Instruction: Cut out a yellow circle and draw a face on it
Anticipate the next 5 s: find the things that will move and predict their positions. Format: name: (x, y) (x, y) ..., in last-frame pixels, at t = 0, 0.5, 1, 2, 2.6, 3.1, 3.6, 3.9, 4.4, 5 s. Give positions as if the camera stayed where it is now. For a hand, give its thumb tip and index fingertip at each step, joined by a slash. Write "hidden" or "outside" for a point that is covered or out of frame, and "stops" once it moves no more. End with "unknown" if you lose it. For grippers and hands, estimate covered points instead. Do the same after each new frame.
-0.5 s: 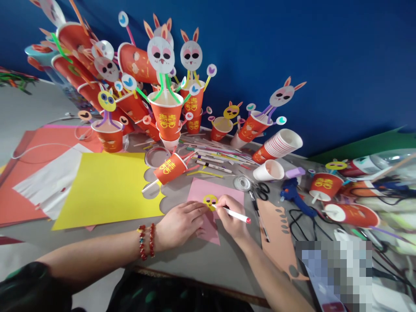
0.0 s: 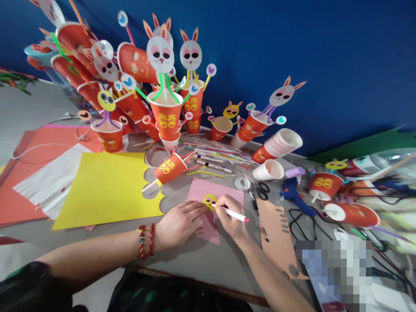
white marker with red end: (232, 213) (232, 213) (232, 213) (233, 213) (232, 214) (231, 214) (232, 214) (232, 213) (239, 211) (248, 216)
right hand: (220, 204)/(220, 212) (219, 204)/(219, 212) (219, 204)/(219, 212) (219, 204)/(219, 212) (219, 204)/(220, 212) (219, 205)/(219, 213) (219, 205)/(220, 213) (219, 204)/(220, 213) (223, 203)/(224, 210) (239, 209)/(236, 204)

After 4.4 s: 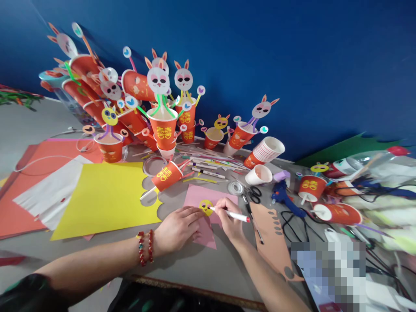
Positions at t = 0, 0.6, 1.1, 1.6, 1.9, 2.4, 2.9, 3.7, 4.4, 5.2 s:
white marker with red end: (232, 214) (239, 216) (232, 238) (226, 241) (222, 245) (229, 227) hidden hidden hidden hidden
left hand: (201, 232)/(200, 230) (204, 234)/(204, 229) (212, 243)/(201, 237) (215, 243)/(202, 241) (215, 235)/(206, 234) (232, 229)/(226, 226) (231, 173)/(233, 163) (194, 238)/(200, 228) (191, 246)/(200, 231) (190, 240)/(202, 231)
right hand: (217, 207)/(218, 214) (231, 211)/(229, 206) (221, 233)/(219, 241) (243, 233)/(230, 234) (214, 243)/(210, 248) (232, 219)/(227, 232) (256, 205)/(241, 205) (231, 203)/(229, 211) (223, 203)/(223, 211) (221, 203)/(221, 211)

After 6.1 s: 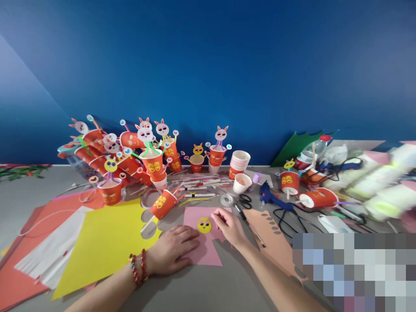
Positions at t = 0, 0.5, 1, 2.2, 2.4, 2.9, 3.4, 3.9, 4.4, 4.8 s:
peach paper sheet with cut-out holes: (272, 239) (272, 239) (272, 239) (272, 239) (272, 239) (272, 239) (272, 239) (272, 239) (272, 239) (276, 253)
left hand: (193, 262)/(202, 246) (194, 263)/(202, 246) (193, 262)/(203, 245) (194, 263)/(205, 246) (194, 262)/(205, 245) (196, 256)/(203, 236) (194, 255)/(203, 233) (192, 251)/(202, 233) (191, 254)/(198, 238) (191, 252)/(195, 232)
right hand: (213, 213)/(217, 222) (213, 214)/(216, 222) (212, 214)/(216, 222) (213, 213)/(215, 221) (212, 218)/(209, 218) (213, 220)/(211, 221) (257, 198)/(252, 197) (265, 219)/(258, 215) stops

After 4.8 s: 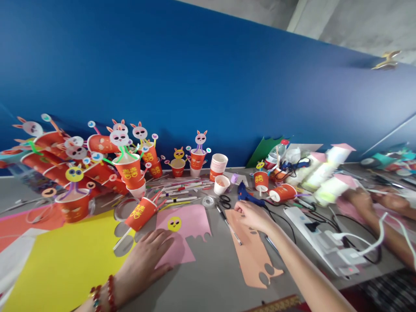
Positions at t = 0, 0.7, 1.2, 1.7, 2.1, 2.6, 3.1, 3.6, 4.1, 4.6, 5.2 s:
peach paper sheet with cut-out holes: (252, 248) (253, 249) (259, 238) (194, 249) (188, 250) (192, 253) stops
black pen with clear barrel: (229, 226) (229, 226) (229, 226) (229, 226) (229, 226) (229, 226) (227, 227) (224, 231) (225, 235) (222, 308) outside
left hand: (172, 263)/(177, 240) (164, 257)/(175, 241) (170, 254)/(175, 239) (167, 244)/(172, 235) (163, 241)/(171, 238) (174, 265)/(181, 246) (172, 274)/(184, 248) (174, 273)/(184, 247) (175, 266)/(182, 249) outside outside
right hand: (242, 217)/(238, 214) (246, 212)/(242, 211) (271, 205)/(268, 200) (218, 233)/(222, 230) (222, 242)/(219, 235) (232, 206)/(230, 209) (224, 216)/(222, 213) (221, 216)/(219, 212) (227, 235)/(218, 231) outside outside

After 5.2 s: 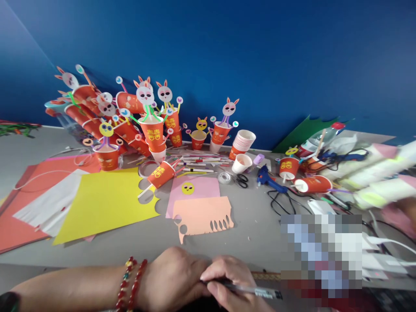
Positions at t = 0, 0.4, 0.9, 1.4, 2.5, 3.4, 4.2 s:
peach paper sheet with cut-out holes: (203, 216) (203, 216) (208, 215) (209, 216) (195, 212) (212, 211) (214, 208)
black pen with clear barrel: (246, 289) (262, 265) (244, 223) (253, 230) hidden (287, 223) (262, 240)
left hand: (213, 292)/(206, 287) (196, 234)/(197, 213) (197, 237)/(200, 209) (197, 239)/(199, 208) (187, 245)/(197, 203) (191, 211)/(197, 197) (214, 257)/(195, 268)
right hand: (210, 281)/(204, 281) (235, 234)/(224, 226) (223, 212)/(220, 194) (223, 207)/(221, 193) (226, 214)/(227, 191) (238, 198)/(231, 190) (259, 227)/(252, 244)

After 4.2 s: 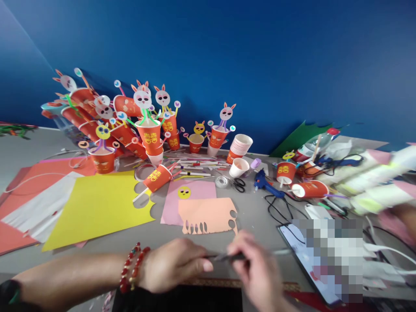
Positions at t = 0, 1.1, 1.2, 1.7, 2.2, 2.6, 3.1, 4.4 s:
black pen with clear barrel: (250, 255) (235, 232) stops
black pen cap: (212, 257) (196, 237) stops
left hand: (207, 267)/(187, 278) (198, 240)/(204, 232) stops
right hand: (253, 235)/(247, 253) (217, 224)/(220, 232) (217, 223)/(220, 232) (217, 223)/(219, 231) (217, 222)/(219, 231) (217, 223)/(219, 233) (219, 227)/(221, 236) (217, 222)/(219, 231)

